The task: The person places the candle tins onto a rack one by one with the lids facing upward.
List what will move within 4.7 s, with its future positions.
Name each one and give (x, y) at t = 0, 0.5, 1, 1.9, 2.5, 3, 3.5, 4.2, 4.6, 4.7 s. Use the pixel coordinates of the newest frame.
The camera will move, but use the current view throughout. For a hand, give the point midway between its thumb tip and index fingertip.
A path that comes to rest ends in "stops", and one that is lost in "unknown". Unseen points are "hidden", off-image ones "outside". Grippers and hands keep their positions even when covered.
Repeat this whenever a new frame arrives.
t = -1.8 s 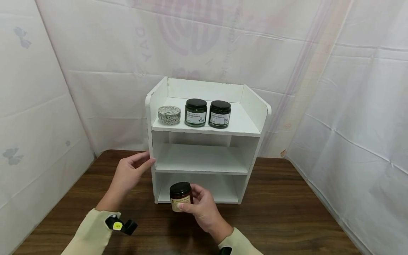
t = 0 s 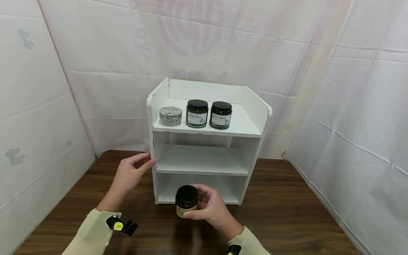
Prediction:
amber candle jar with black lid and tan label: (187, 201) (192, 199) (198, 195) (211, 183) (221, 173) (228, 165) (232, 157) (239, 143) (242, 135) (243, 134)
right hand: (179, 202) (184, 199) (190, 196) (205, 183) (214, 173) (222, 165) (226, 157) (233, 142) (235, 134) (235, 132)

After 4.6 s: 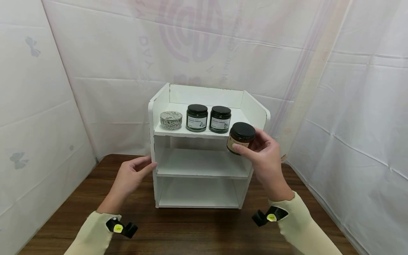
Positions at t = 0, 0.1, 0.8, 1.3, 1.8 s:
amber candle jar with black lid and tan label: (241, 138) (242, 137) (241, 127) (242, 124) hidden
right hand: (234, 137) (235, 136) (235, 125) (235, 123) unknown

